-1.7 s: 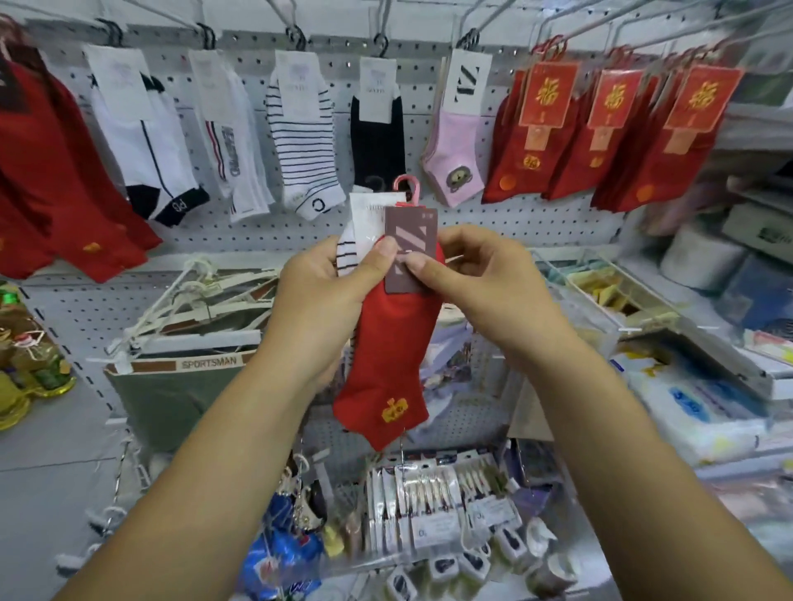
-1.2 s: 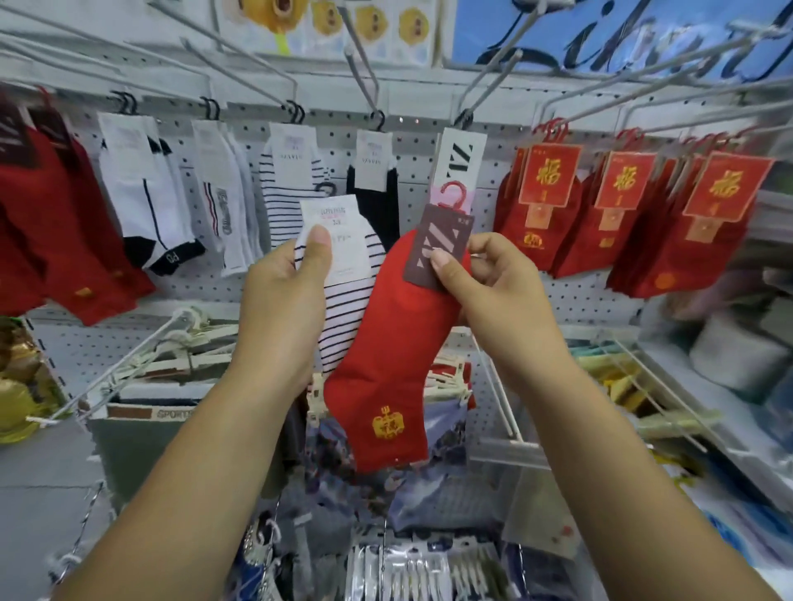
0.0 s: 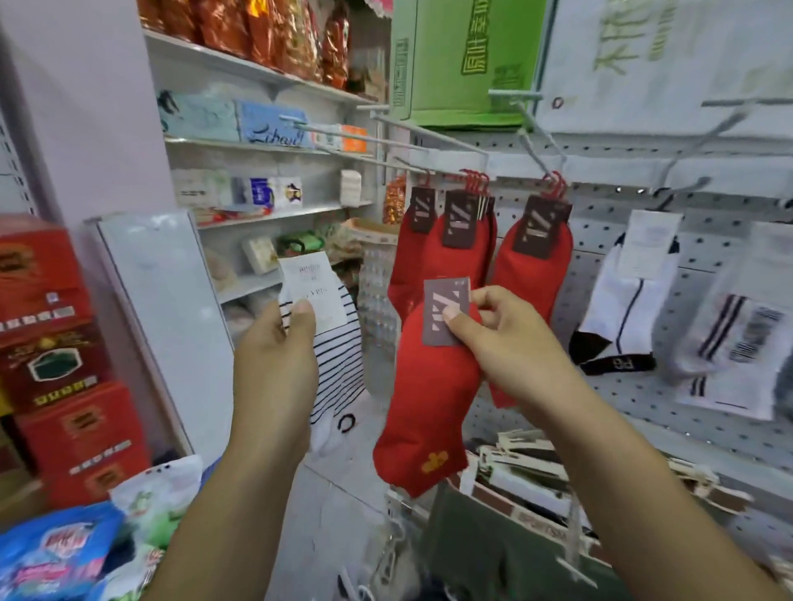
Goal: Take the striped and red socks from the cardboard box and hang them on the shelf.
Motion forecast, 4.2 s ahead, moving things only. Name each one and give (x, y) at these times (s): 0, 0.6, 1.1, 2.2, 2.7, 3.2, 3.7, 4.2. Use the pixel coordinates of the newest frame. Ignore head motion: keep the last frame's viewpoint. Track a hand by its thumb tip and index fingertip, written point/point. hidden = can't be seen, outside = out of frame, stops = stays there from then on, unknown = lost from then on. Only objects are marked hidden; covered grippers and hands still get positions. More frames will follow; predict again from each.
red socks with gold emblem: (431, 390) (415, 357) (393, 266) (398, 263) (398, 263) (398, 263) (398, 263) hidden
white socks with thin black stripes: (332, 347) (341, 326) (297, 301) (531, 413) outside outside outside outside
left hand: (300, 301)/(321, 292) (315, 281)/(334, 283) (274, 260)/(292, 244) (532, 324)/(547, 334) outside outside outside outside
right hand: (448, 310)/(448, 311) (420, 278)/(427, 275) (415, 202)/(422, 191) (573, 331)/(562, 337) outside outside outside outside

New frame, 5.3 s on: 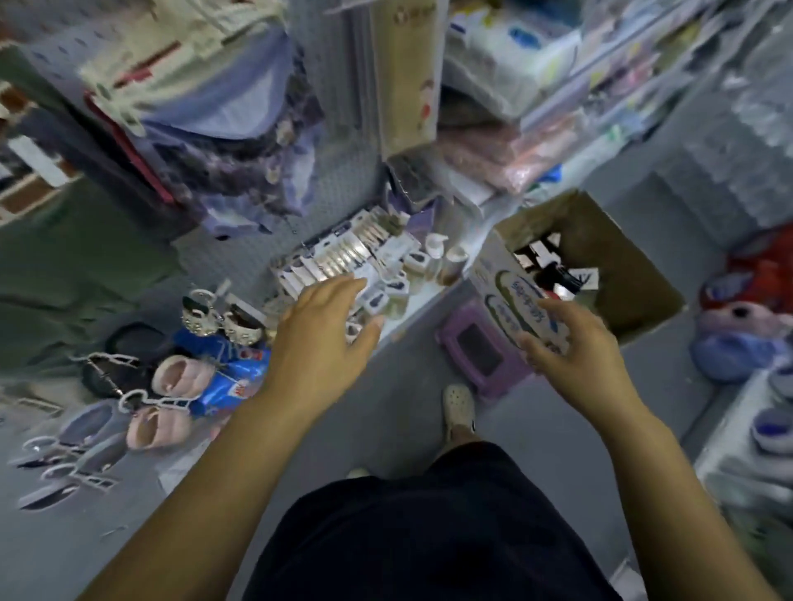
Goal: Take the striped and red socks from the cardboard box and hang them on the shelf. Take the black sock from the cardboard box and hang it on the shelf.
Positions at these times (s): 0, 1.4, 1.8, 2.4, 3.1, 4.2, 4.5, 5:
black ankle socks with white tag: hidden (559, 267) (554, 267) (622, 248) (574, 202) (229, 380) (156, 348) (93, 148)
black ankle socks with white tag: hidden (544, 283) (539, 283) (572, 268) (461, 258) (197, 374) (120, 366) outside
left hand: (377, 318)/(359, 282) (524, 273)/(515, 247) (523, 273)/(513, 249) (601, 211)/(582, 241) (463, 220)/(464, 218) (152, 335)/(167, 326) (42, 338)/(59, 323) outside
right hand: (522, 340)/(539, 306) (544, 265)/(560, 280) (549, 270)/(553, 274) (610, 245)/(593, 251) (570, 198)/(551, 203) (188, 333)/(193, 326) (134, 302)/(144, 297) (33, 58)/(65, 68)

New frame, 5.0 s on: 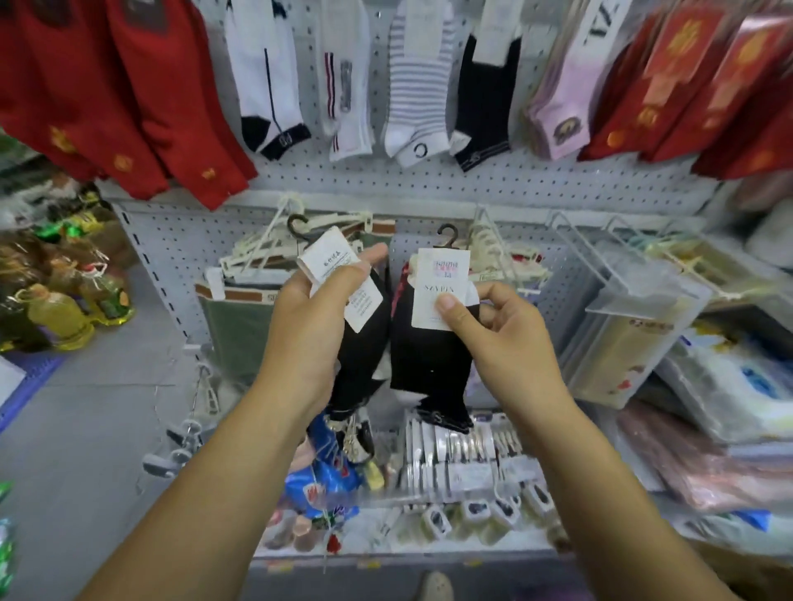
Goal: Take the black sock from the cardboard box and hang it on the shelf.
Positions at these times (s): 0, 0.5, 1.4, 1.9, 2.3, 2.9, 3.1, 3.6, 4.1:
black ankle socks with white tag: (434, 341) (506, 181) (499, 90) (522, 9) hidden hidden hidden hidden hidden
black ankle socks with white tag: (357, 325) (420, 208) (438, 157) (482, 149) (490, 100) (475, 102) (485, 113) stops
left hand: (366, 266)/(383, 251) (464, 122)/(451, 127) (468, 74)/(479, 52) (518, 42)/(505, 23) outside outside (509, 8)/outside (447, 202)/(440, 175) (434, 425)/(429, 386)
right hand: (445, 300)/(449, 302) (521, 120)/(527, 119) (520, 40)/(522, 25) (543, 43)/(544, 22) outside (528, 7)/outside (541, 39)/(556, 1) (505, 226)/(510, 191) (551, 509)/(566, 477)

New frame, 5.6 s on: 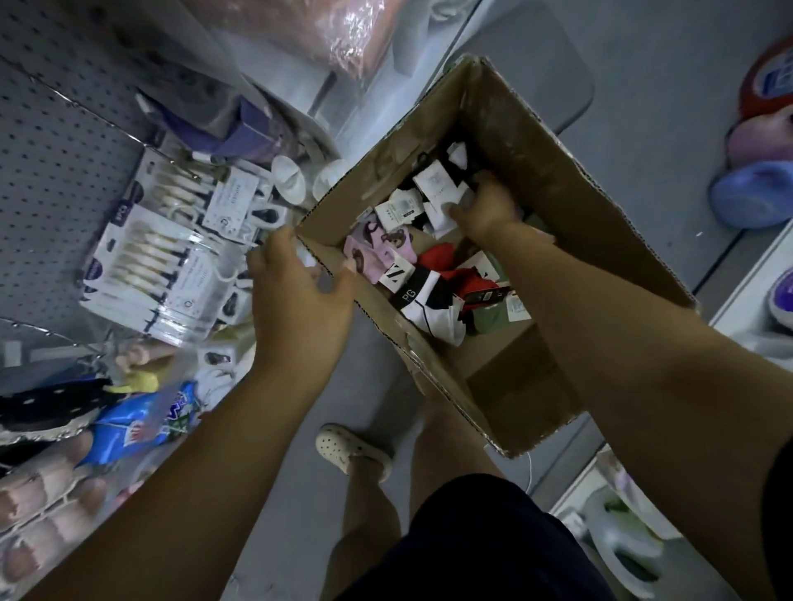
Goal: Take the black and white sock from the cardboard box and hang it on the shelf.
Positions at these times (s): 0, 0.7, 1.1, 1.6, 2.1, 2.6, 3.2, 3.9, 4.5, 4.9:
white PG socks with black trim: (444, 201) (415, 224) (424, 229) (408, 348) outside outside hidden hidden hidden hidden
black ankle socks with white tag: hidden (444, 181) (455, 210) (338, 335) outside outside hidden hidden hidden hidden
left hand: (347, 262)/(295, 225) (338, 269)/(335, 281) (339, 270)/(340, 288) (309, 325)/(356, 328) outside unknown
right hand: (441, 205)/(469, 189) (428, 218)/(434, 203) (434, 227)/(445, 215) (435, 354)/(414, 326) outside unknown

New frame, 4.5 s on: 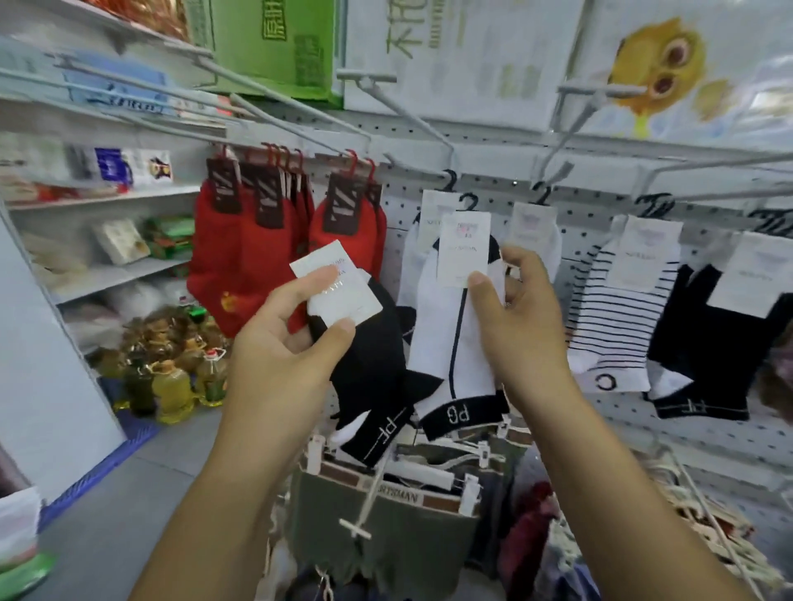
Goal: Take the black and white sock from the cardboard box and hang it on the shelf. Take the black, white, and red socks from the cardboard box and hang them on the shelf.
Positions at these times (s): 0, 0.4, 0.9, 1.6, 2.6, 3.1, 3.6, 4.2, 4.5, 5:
white PG socks with black trim: (456, 328) (440, 279) (430, 263) (430, 263) (430, 263) (430, 263) (430, 263) hidden hidden hidden
black ankle socks with white tag: (365, 353) (362, 344) (399, 358) (756, 437) (738, 349) (753, 347) (753, 347) hidden hidden hidden
left hand: (346, 326)/(339, 270) (346, 310)/(349, 258) (385, 327)/(356, 253) (733, 349)/(728, 326) outside outside outside unknown
right hand: (480, 270)/(489, 250) (456, 238)/(464, 215) (468, 277)/(465, 272) outside outside outside outside unknown

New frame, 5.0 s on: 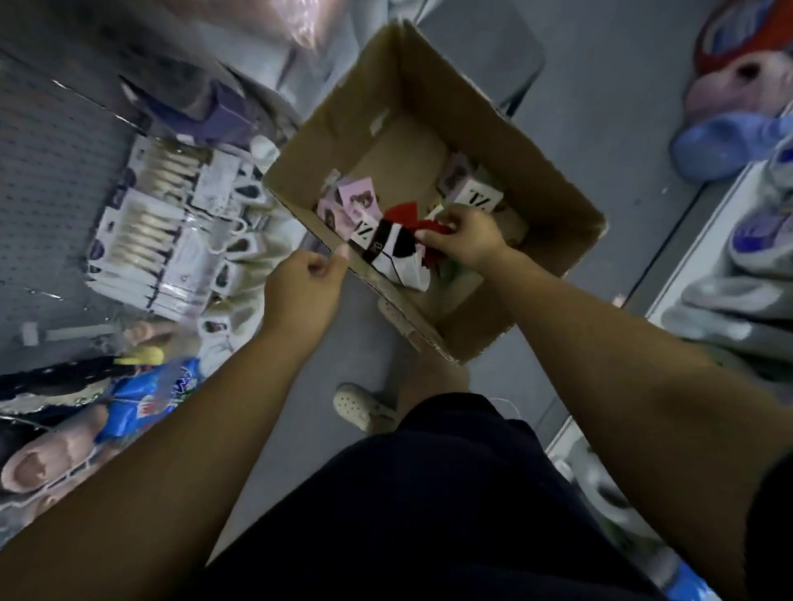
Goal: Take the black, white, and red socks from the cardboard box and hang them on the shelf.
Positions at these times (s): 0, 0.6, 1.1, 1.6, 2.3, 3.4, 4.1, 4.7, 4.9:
white PG socks with black trim: (399, 257) (399, 255) (391, 228) (266, 237) outside outside outside outside outside
red socks with dark brown tag: (421, 232) (409, 218) (438, 265) (386, 285) outside outside outside outside outside
left hand: (343, 247)/(335, 270) (345, 252)/(343, 274) (367, 228)/(354, 228) (264, 249)/(270, 235) outside outside outside outside outside
right hand: (415, 237)/(435, 225) (403, 252)/(417, 252) (416, 217)/(411, 223) (360, 269)/(362, 233) outside/(45, 555) outside outside outside outside

